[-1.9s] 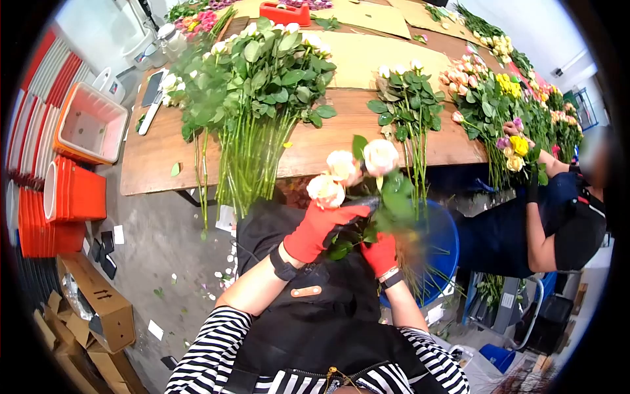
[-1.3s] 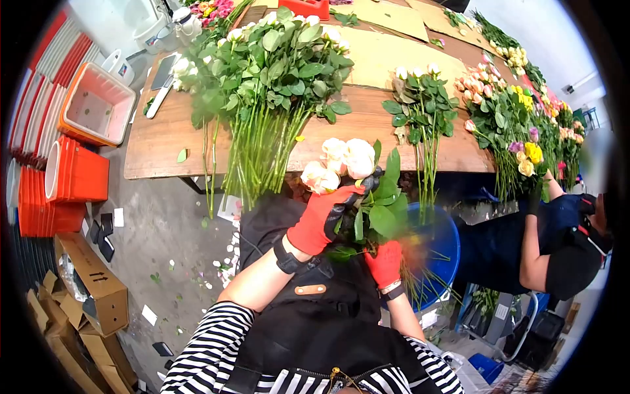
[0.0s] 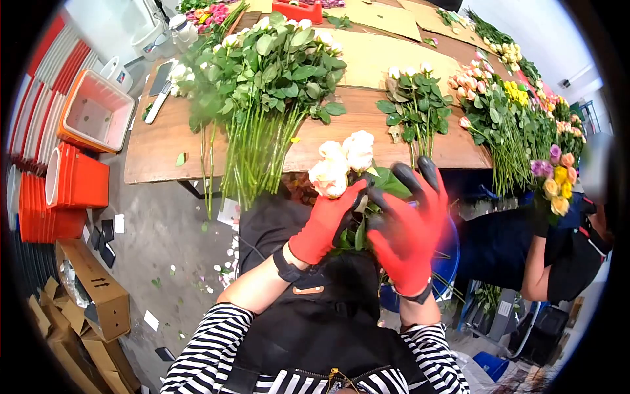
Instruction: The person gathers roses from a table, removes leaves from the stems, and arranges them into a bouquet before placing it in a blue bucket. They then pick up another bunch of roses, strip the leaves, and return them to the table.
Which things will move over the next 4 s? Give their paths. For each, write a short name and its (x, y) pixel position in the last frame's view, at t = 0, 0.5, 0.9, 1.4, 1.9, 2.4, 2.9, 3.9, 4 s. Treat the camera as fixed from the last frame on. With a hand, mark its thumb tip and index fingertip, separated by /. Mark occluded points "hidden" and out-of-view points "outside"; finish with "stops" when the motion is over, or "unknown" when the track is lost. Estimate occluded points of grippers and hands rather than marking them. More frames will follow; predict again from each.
bunch of pale pink roses: (354, 192) (365, 193) (365, 195) (370, 199) (381, 204) (376, 206) (374, 205) (365, 137) (387, 124)
left hand: (357, 195)/(362, 177) (379, 212)/(372, 176) (364, 215)/(363, 180) (356, 214)/(362, 182) (388, 233)/(383, 197) (359, 214)/(350, 180) (352, 216)/(346, 178) (302, 124)/(314, 111) (312, 125)/(323, 112)
right hand: (372, 228)/(380, 197) (374, 208)/(395, 177) (387, 202)/(400, 182) (423, 190)/(435, 172) (388, 193)/(404, 170) (401, 198)/(417, 177) (407, 197)/(407, 182) (394, 232)/(403, 213) (403, 222)/(412, 205)

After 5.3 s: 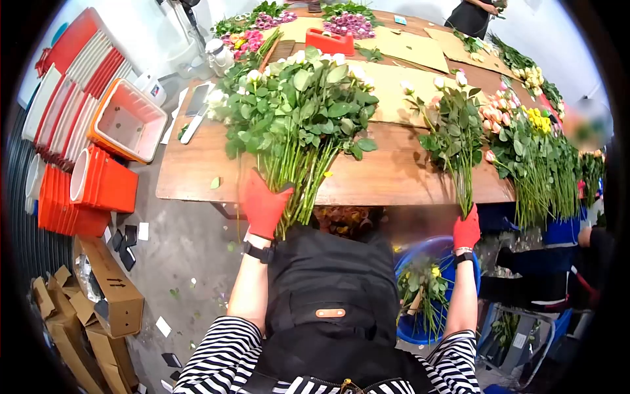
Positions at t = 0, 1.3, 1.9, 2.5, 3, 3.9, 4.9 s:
bunch of pale pink roses: (300, 138) (384, 168) (390, 164) (403, 173) (402, 196) (385, 239) (387, 230)
left hand: (288, 189)/(255, 171) (356, 238)/(344, 205) (364, 248)/(357, 224) (370, 255)/(363, 229) (368, 211)/(371, 193) (370, 247)/(374, 223) (364, 212)/(368, 199)
right hand: (460, 218)/(475, 202) (358, 209)/(359, 200) (373, 213)/(387, 199) (406, 228)/(412, 217) (408, 261)/(418, 252) (395, 295)/(399, 284) (414, 272)/(420, 263)

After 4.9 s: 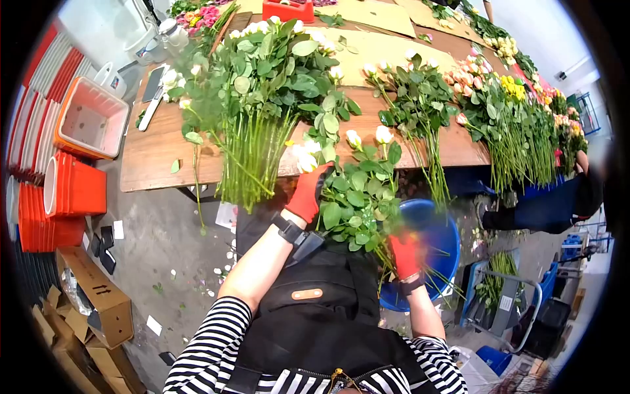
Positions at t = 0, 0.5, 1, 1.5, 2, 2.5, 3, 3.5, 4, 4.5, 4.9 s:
bunch of pale pink roses: (356, 197) (354, 203) (358, 223) (375, 239) (373, 234) (364, 223) (360, 215) (354, 208) (352, 208) (342, 204) (335, 196)
left hand: (330, 179)/(333, 165) (337, 212)/(341, 208) (338, 245)/(349, 212) (360, 274)/(360, 254) (366, 256)/(350, 238) (343, 240)/(355, 227) (344, 225)/(352, 214) (342, 205)/(347, 192) (331, 208)/(340, 186) (315, 188)/(326, 174) (307, 188)/(309, 168)
right hand: (390, 239)/(395, 229) (379, 258)/(385, 248) (372, 269)/(381, 249) (365, 270)/(372, 253) (369, 269)/(373, 252) (367, 266)/(376, 248) (365, 261)/(376, 242) (358, 263)/(370, 241) (366, 262)/(376, 246) (380, 254)/(385, 242) (380, 246)/(389, 227)

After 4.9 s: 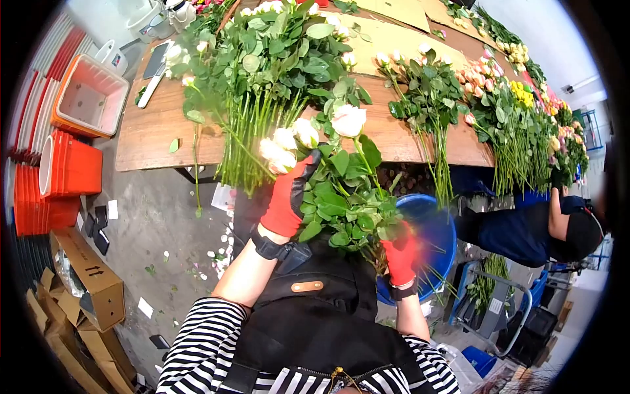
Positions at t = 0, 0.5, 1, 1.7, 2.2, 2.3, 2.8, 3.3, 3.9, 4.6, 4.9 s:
bunch of pale pink roses: (340, 185) (346, 188) (357, 174) (424, 100) stops
long-stemmed pale rose: (215, 116) (215, 116) (215, 116) (215, 116) (215, 116) (209, 117) (192, 117) (298, 121) (310, 128) (319, 132) (327, 150)
small bunch of pale pink roses: (342, 97) (342, 97) (342, 97) (342, 97) (342, 97) (342, 97) (342, 97) (353, 76) (348, 106) (356, 100) (369, 111)
left hand: (315, 176)/(319, 155) (336, 177)/(331, 162) (332, 176)/(330, 153) (294, 197)/(298, 173) (211, 120)/(184, 118) (218, 118)/(185, 123) (194, 127)/(188, 125) (297, 148)/(298, 122) (326, 150)/(331, 145) (335, 167)/(337, 168) (341, 165)/(343, 167)
right hand: (384, 240)/(394, 222) (359, 253)/(370, 229) (378, 237)/(395, 220) (431, 143)/(451, 124) (422, 143)/(446, 123) (408, 144)/(431, 122) (328, 183)/(328, 176) (346, 177)/(346, 165) (347, 178)/(362, 158) (377, 175)/(383, 164) (364, 193)/(365, 184)

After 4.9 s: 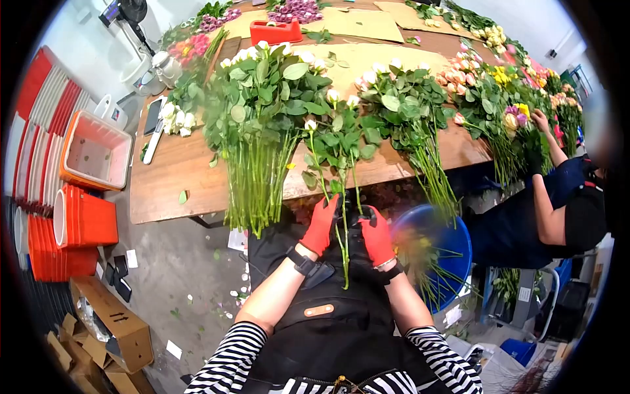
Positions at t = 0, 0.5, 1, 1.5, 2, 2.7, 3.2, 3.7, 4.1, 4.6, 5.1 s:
small bunch of pale pink roses: (346, 143) (360, 137) (346, 159) (358, 181) (344, 170) (355, 189) (391, 240) (393, 247) (380, 242) (372, 230) (358, 219)
left hand: (336, 195)/(339, 196) (333, 182)/(333, 175) (341, 192)/(343, 184) (349, 196)/(350, 191) (350, 200)/(355, 195) (322, 167)/(337, 161) (378, 248)/(372, 216) (383, 279)/(388, 235) (388, 261)/(382, 229) (384, 245)/(378, 224) (354, 228)/(352, 207)
right hand: (363, 217)/(363, 208) (364, 222)/(370, 208) (382, 242)/(379, 227) (391, 219)/(383, 209) (362, 210)/(365, 195) (372, 257)/(378, 232) (377, 274)/(377, 260) (378, 269)/(381, 251) (374, 273)/(372, 263) (371, 272)/(377, 254) (370, 270)/(379, 254)

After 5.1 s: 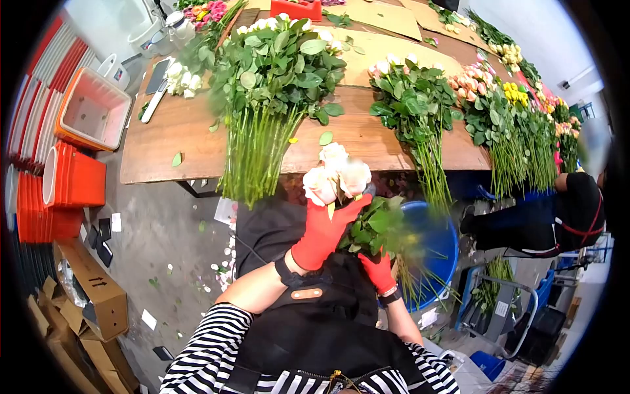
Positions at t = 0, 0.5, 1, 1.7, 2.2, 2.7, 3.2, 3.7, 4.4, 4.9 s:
small bunch of pale pink roses: (356, 202) (348, 193) (347, 195) (357, 213) (350, 206) (347, 205) (341, 199) (345, 203) stops
left hand: (356, 208)/(357, 186) (339, 187)/(338, 167) (332, 205)/(340, 188) (349, 226)/(358, 212) (343, 223)/(354, 213) (344, 225)/(354, 216) (348, 231)/(353, 206) (343, 221)/(347, 199) (342, 215)/(339, 188) (340, 224)/(344, 205)
right hand: (359, 258)/(369, 243) (361, 261)/(372, 247) (359, 265)/(375, 243) (385, 216)/(405, 186) (418, 198)/(432, 175) (377, 206)/(395, 189) (369, 248)/(369, 211) (385, 201)/(390, 178) (376, 198)/(387, 179) (374, 197)/(387, 180)

